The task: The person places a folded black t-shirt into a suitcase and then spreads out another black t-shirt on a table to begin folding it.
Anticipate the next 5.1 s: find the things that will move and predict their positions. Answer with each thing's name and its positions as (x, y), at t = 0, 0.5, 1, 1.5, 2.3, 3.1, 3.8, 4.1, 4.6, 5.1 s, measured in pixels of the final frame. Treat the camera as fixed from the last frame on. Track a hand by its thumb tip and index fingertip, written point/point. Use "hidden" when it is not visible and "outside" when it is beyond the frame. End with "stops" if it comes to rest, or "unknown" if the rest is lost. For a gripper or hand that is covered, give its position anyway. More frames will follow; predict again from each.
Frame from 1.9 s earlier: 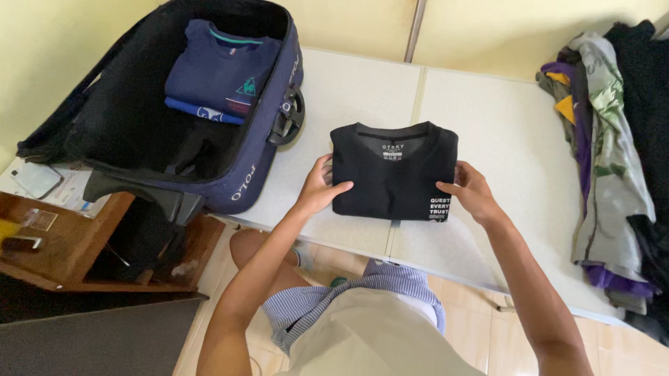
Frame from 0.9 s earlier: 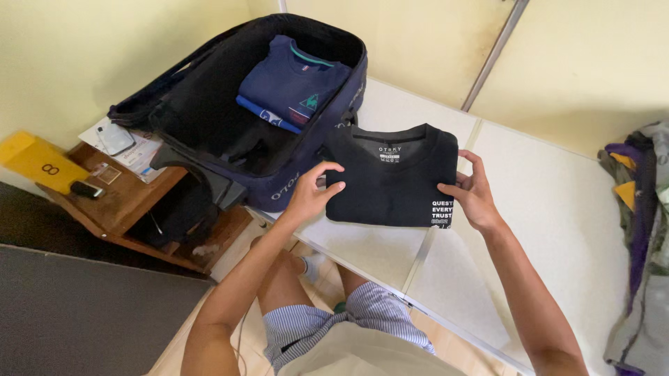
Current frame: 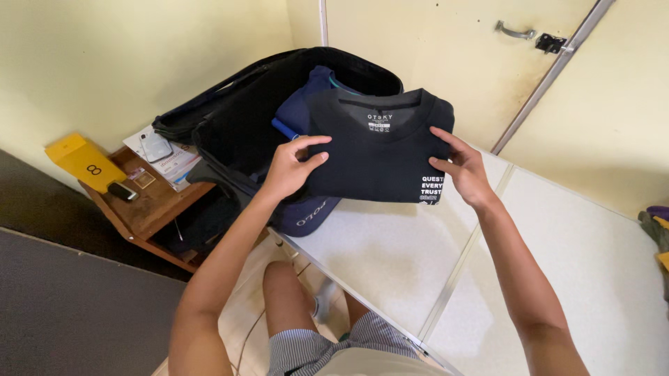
folded black t-shirt with white lettering: (377, 147) (346, 111) (327, 108) (334, 105) stops
left hand: (326, 159)/(329, 142) (298, 114)/(300, 102) (288, 94)/(286, 91) (309, 87)/(308, 84) (317, 90)/(315, 92) (321, 95)/(315, 91) (332, 115)/(327, 101) (366, 123)/(360, 117) (382, 195)/(386, 192) (386, 239)/(383, 242)
right hand: (431, 161)/(431, 129) (395, 120)/(392, 93) (358, 121)/(357, 96) (358, 124)/(364, 94) (345, 128)/(361, 117) (342, 135)/(359, 116) (368, 116)/(372, 111) (401, 126)/(401, 124) (424, 201)/(424, 197) (439, 252)/(440, 251)

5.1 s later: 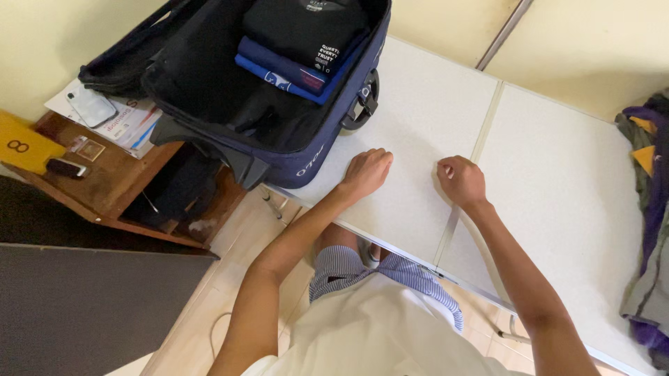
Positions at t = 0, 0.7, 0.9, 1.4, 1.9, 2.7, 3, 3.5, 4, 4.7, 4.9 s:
left hand: (388, 162)/(386, 165) (385, 166)/(383, 168) (385, 164)/(383, 165) (396, 170)/(395, 170) (436, 183)/(439, 181) (521, 196)/(524, 193) (571, 199)/(577, 194) outside outside outside outside
right hand: (441, 166)/(441, 165) (447, 184)/(449, 183) (457, 193)/(458, 191) (512, 224)/(513, 222) (561, 261)/(565, 258) (615, 287)/(620, 282) (666, 285)/outside outside outside outside outside

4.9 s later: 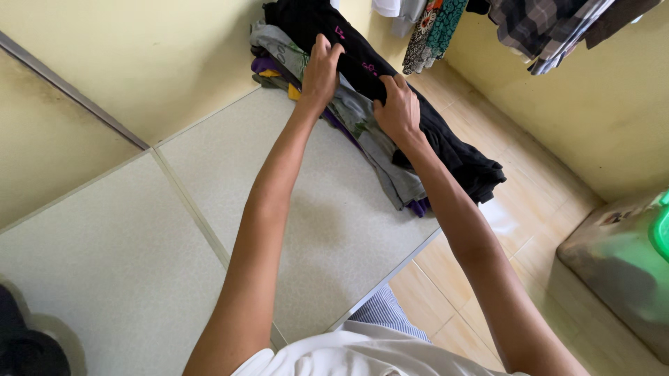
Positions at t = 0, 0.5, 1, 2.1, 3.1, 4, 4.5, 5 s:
plain black t-shirt: (361, 81) (341, 93) (292, 155) (270, 199) (261, 209) (226, 257) (224, 279) (217, 270)
left hand: (329, 62)/(340, 51) (315, 59)/(315, 56) (281, 136)/(282, 130) (248, 182)/(267, 167) (240, 221)/(249, 203) (219, 292)/(181, 273) (147, 329)/(142, 308) (160, 308)/(133, 292)
right hand: (376, 103)/(382, 78) (364, 117)/(366, 89) (326, 184)/(325, 164) (316, 239)/(321, 222) (281, 200)/(280, 176) (299, 217)/(287, 208) (291, 170)/(293, 161) (289, 204)/(290, 188)

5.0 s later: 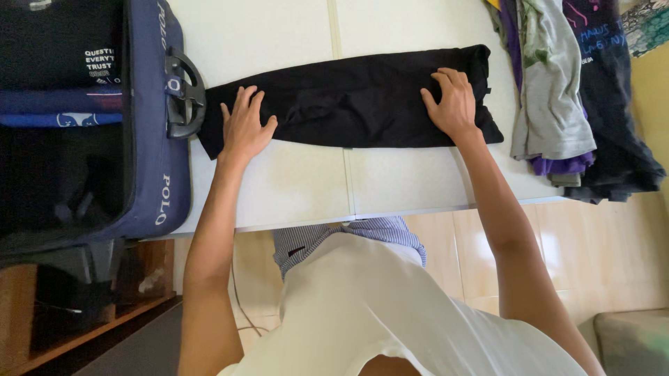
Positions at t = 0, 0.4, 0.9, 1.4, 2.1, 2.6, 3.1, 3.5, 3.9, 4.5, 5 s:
plain black t-shirt: (350, 102) (349, 99) (356, 84) (359, 107) (356, 80) (355, 77) (352, 78) (357, 72) (356, 56) (353, 48) (348, 48)
left hand: (274, 118)/(260, 93) (282, 150)/(275, 110) (269, 94)/(262, 93) (258, 118)/(260, 88) (251, 48)/(245, 39) (269, 100)/(264, 85) (257, 52)/(253, 49) (253, 15)/(251, 5) outside (263, 1)/outside (264, 10)/outside
right hand: (423, 91)/(433, 77) (429, 151)/(427, 103) (452, 82)/(459, 84) (466, 67)/(454, 44) (468, 26)/(472, 18) (451, 58)/(455, 39) (448, 42)/(455, 22) (446, 24)/(464, 16) (432, 7)/outside outside (408, 8)/outside

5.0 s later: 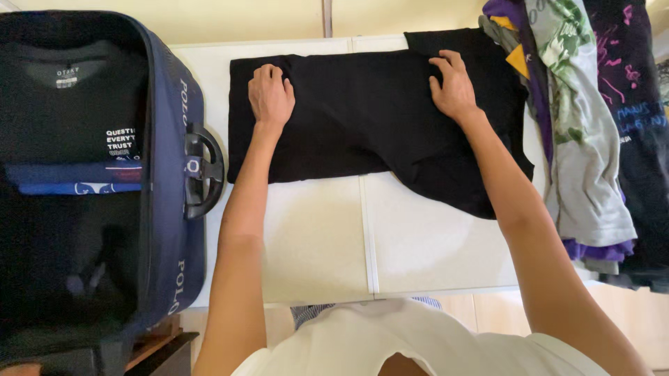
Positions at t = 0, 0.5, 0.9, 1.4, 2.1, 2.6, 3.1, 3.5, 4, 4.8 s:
plain black t-shirt: (371, 117) (379, 115) (378, 118) (379, 127) (383, 133) (394, 146) (391, 143) (388, 165) stops
left hand: (288, 81)/(281, 72) (284, 146)/(280, 136) (279, 158)/(277, 152) (282, 215)/(282, 210) (299, 203)/(292, 178) (304, 214)/(286, 170) (302, 216)/(273, 180) (294, 253)/(263, 212) (297, 227)/(268, 188) (289, 108)/(266, 86)
right hand: (432, 80)/(433, 61) (460, 166)/(466, 141) (474, 160)/(475, 150) (472, 160)/(481, 156) (511, 161)/(512, 166) (524, 225)/(523, 246) (479, 209)/(493, 180) (503, 226)/(512, 204) (498, 203)/(516, 174) (442, 90)/(451, 66)

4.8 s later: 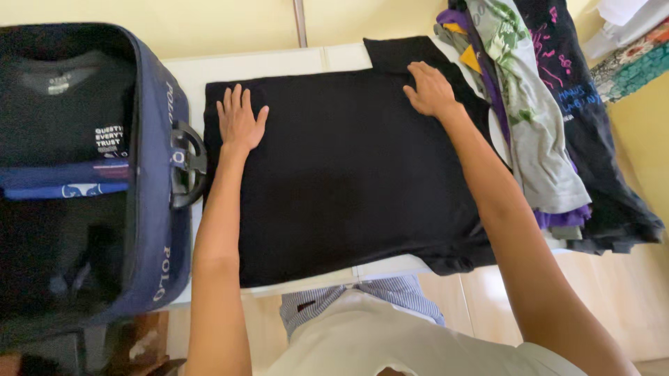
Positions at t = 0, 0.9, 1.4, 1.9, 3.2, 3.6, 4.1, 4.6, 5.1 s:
left hand: (266, 111)/(244, 92) (261, 105)/(236, 84) (260, 105)/(234, 83) (337, 89)/(322, 70) (255, 112)/(232, 90) (254, 108)/(231, 87) (256, 109)/(233, 87) (286, 110)/(280, 95) (422, 138)/(409, 108)
right hand: (405, 88)/(411, 67) (338, 97)/(347, 69) (443, 93)/(463, 66) (436, 94)/(459, 69) (417, 86)/(428, 73) (295, 145)/(297, 113) (420, 116)/(436, 87) (435, 115)/(454, 88) (435, 112)/(454, 83)

